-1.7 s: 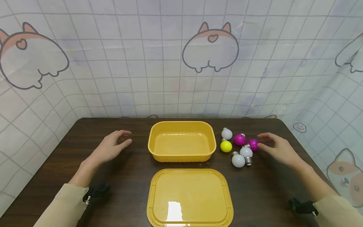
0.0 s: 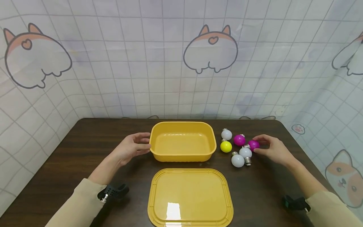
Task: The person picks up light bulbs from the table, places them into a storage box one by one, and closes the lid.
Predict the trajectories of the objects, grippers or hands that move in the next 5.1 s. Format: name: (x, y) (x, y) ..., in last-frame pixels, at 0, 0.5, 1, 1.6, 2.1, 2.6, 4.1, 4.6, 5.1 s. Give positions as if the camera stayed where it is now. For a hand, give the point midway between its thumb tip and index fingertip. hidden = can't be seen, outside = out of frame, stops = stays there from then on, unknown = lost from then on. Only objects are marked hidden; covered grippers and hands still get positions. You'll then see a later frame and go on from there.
magenta light bulb: (254, 145) (255, 146) (257, 146) (260, 143) (259, 139) (255, 137) (237, 130) (231, 128) (226, 125)
right hand: (249, 143) (250, 144) (253, 143) (258, 141) (256, 137) (252, 135) (235, 129) (229, 126) (225, 125)

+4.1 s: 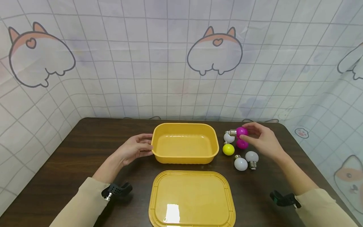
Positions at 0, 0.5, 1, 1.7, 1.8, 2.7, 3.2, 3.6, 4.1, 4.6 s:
magenta light bulb: (240, 132) (234, 130) (229, 128) (222, 127) (221, 127) (210, 128) (202, 129) (198, 130) (193, 130) (189, 131)
right hand: (238, 131) (232, 129) (228, 127) (220, 125) (219, 126) (209, 128) (201, 129) (196, 129) (192, 130) (188, 131)

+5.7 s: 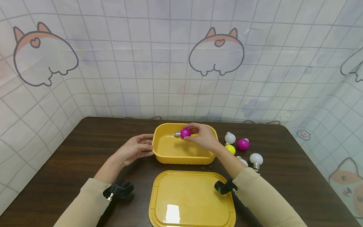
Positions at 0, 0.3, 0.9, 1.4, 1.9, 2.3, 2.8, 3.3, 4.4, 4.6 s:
magenta light bulb: (184, 134) (182, 135) (178, 136) (175, 137) (172, 137) stops
right hand: (183, 133) (181, 134) (177, 135) (174, 135) (171, 136) (170, 136) (170, 136) (174, 137) (183, 134) (185, 133)

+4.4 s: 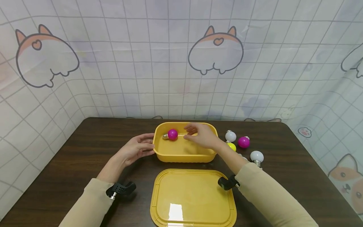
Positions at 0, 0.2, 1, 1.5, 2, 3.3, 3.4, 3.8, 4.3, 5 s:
right hand: (184, 133) (185, 132) (194, 133) (206, 134) (217, 135) (243, 138) (245, 138) (250, 139) (254, 142) (250, 149)

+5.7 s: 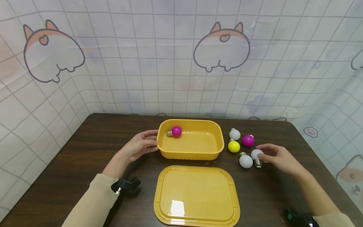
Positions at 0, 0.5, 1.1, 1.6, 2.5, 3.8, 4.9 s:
white light bulb: (257, 157) (260, 156) (264, 149) (262, 143) (249, 136) (231, 129) (218, 129)
right hand: (252, 150) (255, 149) (262, 143) (260, 138) (248, 131) (229, 124) (216, 124)

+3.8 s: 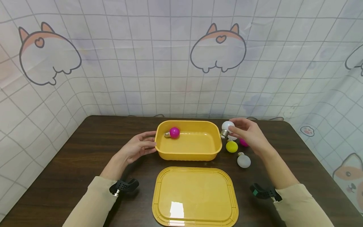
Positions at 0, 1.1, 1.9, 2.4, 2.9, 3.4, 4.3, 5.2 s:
white light bulb: (227, 129) (215, 129) (206, 130) (201, 132) (192, 135) (186, 137) (178, 139) (165, 145)
right hand: (226, 124) (214, 125) (205, 126) (200, 128) (192, 131) (185, 132) (177, 135) (178, 137)

